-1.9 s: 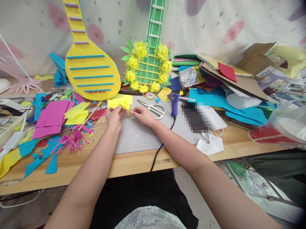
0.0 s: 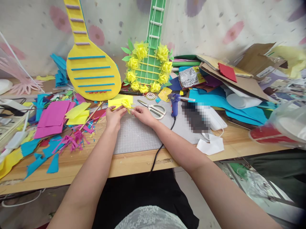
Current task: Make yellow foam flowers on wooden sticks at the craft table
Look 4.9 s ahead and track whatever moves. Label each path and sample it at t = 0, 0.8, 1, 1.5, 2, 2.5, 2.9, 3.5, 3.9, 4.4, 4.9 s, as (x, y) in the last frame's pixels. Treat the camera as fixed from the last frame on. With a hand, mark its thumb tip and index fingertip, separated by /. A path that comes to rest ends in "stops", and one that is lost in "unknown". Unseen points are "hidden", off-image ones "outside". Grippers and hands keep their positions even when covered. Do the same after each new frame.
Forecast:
yellow foam flower: (127, 104) (126, 104) (126, 104) (126, 105) (127, 103) (123, 102) (120, 103) (133, 101) (133, 102) stops
thin wooden stick: (130, 109) (131, 109) (131, 109) (131, 110) (130, 109) (128, 110) (127, 110) (133, 98) (132, 100) (131, 101) (131, 102)
left hand: (125, 108)/(114, 106) (124, 108)/(115, 107) (122, 107)/(115, 107) (122, 107)/(116, 107) (122, 106)/(115, 106) (119, 106)/(114, 106) (117, 105)/(112, 105) (129, 105)/(125, 106) (129, 106)/(123, 106) stops
right hand: (131, 111)/(133, 115) (130, 111)/(134, 115) (131, 111)/(133, 115) (131, 112)/(133, 116) (129, 111)/(133, 114) (130, 113)/(134, 114) (132, 112)/(133, 113) (137, 103)/(137, 105) (136, 104)/(136, 106) (135, 106)/(135, 107) (134, 106)/(135, 108)

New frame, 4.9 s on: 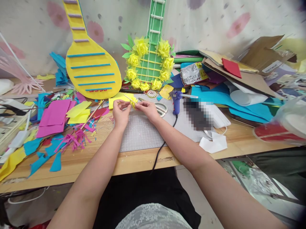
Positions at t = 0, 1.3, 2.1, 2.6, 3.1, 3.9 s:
yellow foam flower: (132, 101) (130, 103) (126, 99) stops
thin wooden stick: (131, 101) (130, 106) stops
left hand: (131, 105)/(123, 102) (130, 103)/(127, 104) (126, 106)/(122, 99) (127, 106)/(123, 100) (125, 106)/(119, 104) (123, 105)/(116, 107)
right hand: (135, 105)/(136, 106) (133, 109)/(134, 110) (134, 109)/(134, 110) (135, 109)/(132, 110) (133, 110)/(131, 114) (132, 108)/(133, 109)

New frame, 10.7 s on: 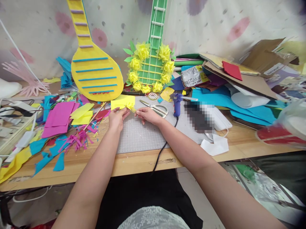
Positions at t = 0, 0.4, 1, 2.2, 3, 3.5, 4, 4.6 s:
yellow foam flower: (131, 106) (131, 106) (130, 106) (131, 106) (130, 105) (126, 104) (119, 104) (133, 109)
thin wooden stick: (134, 111) (135, 112) (134, 111) (134, 112) (134, 110) (132, 110) (136, 98) (136, 97)
left hand: (126, 109)/(119, 108) (127, 109)/(118, 108) (127, 108)/(116, 107) (127, 109)/(117, 107) (125, 108)/(121, 107) (122, 108)/(119, 107) (116, 106)/(114, 105) (130, 108)/(127, 106)
right hand: (134, 111)/(135, 117) (135, 112)/(136, 117) (135, 112)/(136, 116) (136, 112)/(137, 115) (135, 111)/(136, 116) (134, 113)/(136, 114) (139, 104)/(141, 108) (139, 105)/(141, 107)

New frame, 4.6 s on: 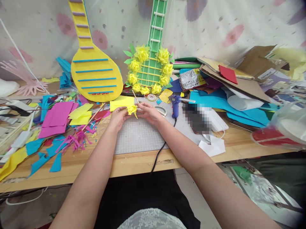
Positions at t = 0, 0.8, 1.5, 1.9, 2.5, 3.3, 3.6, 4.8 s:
yellow foam flower: (132, 110) (138, 103) (138, 104) (137, 104) (133, 105) (130, 107) (134, 107) (137, 103)
thin wooden stick: (136, 98) (141, 98) (137, 97) (135, 98) (135, 100) (142, 98) (144, 101) (147, 101)
left hand: (129, 109)/(127, 107) (141, 113)/(132, 108) (133, 108)/(128, 107) (133, 108)/(127, 106) (131, 108)/(124, 106) (128, 107)/(126, 103) (131, 108)/(131, 106) (128, 107)/(127, 107)

